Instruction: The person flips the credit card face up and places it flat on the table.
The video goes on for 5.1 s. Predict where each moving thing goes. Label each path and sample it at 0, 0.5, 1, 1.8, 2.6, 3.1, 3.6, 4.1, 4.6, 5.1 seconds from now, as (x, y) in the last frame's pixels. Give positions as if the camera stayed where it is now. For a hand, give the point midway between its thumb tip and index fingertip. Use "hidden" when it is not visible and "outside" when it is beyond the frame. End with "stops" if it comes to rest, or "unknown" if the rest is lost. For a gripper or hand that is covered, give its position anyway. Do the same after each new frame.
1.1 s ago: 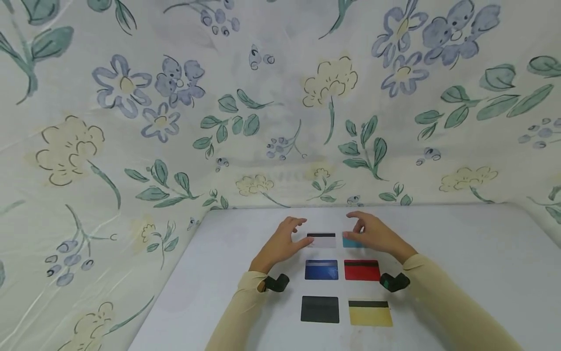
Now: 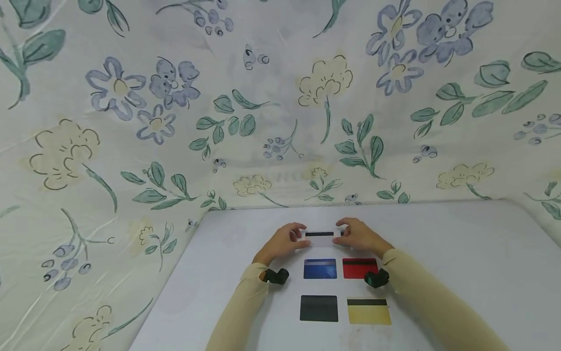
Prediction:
left hand: (294, 235) (294, 236) (295, 238) (294, 238) (294, 239) (294, 239) (294, 237) (295, 236) (303, 233) (307, 232)

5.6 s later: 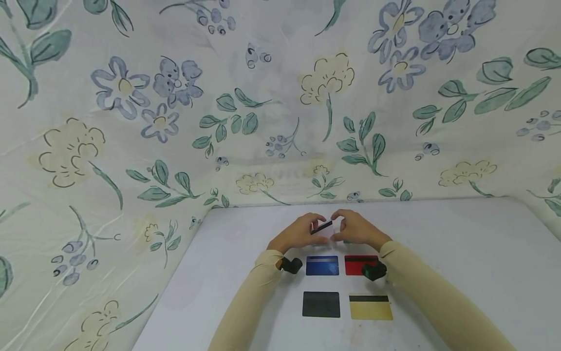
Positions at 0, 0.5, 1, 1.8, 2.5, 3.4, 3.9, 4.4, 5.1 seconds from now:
left hand: (313, 230) (314, 229) (314, 228) (310, 225) (310, 223) (311, 223) (310, 223) (306, 222) (301, 225)

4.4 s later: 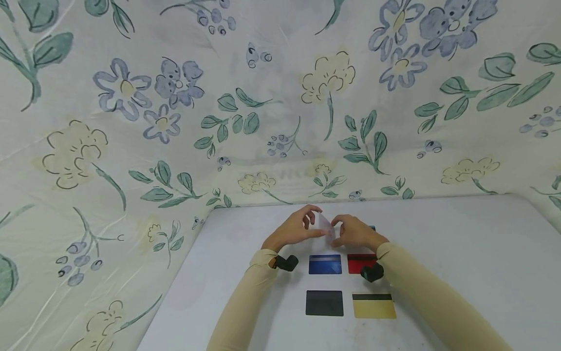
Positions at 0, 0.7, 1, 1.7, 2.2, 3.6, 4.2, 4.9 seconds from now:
left hand: (308, 221) (303, 224) (302, 225) (300, 228) (300, 231) (299, 237) stops

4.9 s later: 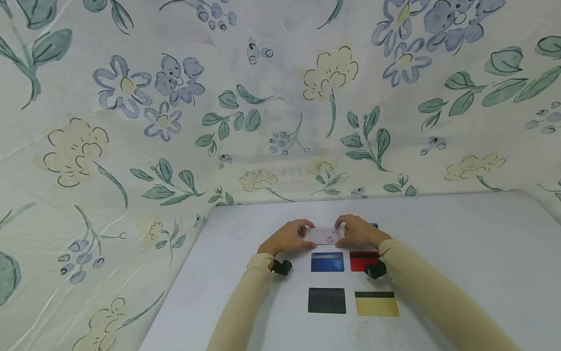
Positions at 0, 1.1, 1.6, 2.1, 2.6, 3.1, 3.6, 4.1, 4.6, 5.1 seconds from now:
left hand: (300, 235) (300, 236) (308, 228) (322, 226) (328, 227) (330, 229) (332, 230) stops
right hand: (320, 236) (321, 234) (337, 224) (350, 219) (357, 222) (360, 226) (360, 229) stops

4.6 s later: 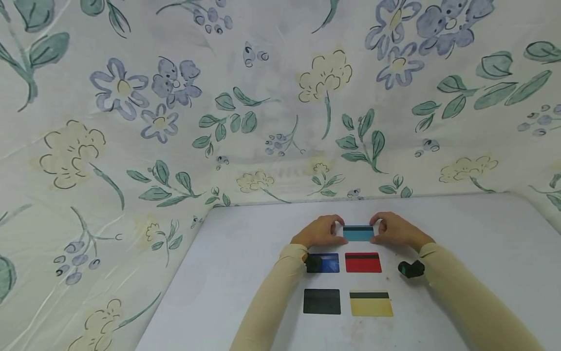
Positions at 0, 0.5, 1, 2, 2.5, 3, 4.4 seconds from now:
left hand: (330, 232) (330, 233) (330, 235) (330, 235) (331, 235) (334, 234) (346, 231)

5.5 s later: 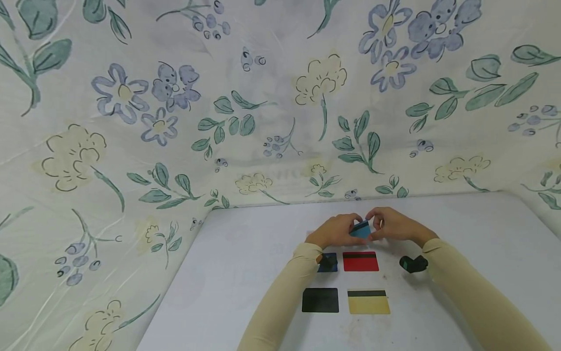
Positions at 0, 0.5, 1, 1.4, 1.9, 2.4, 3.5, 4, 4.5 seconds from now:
left hand: (349, 231) (349, 230) (346, 227) (345, 225) (345, 225) (346, 224) (340, 223) (334, 225) (332, 226)

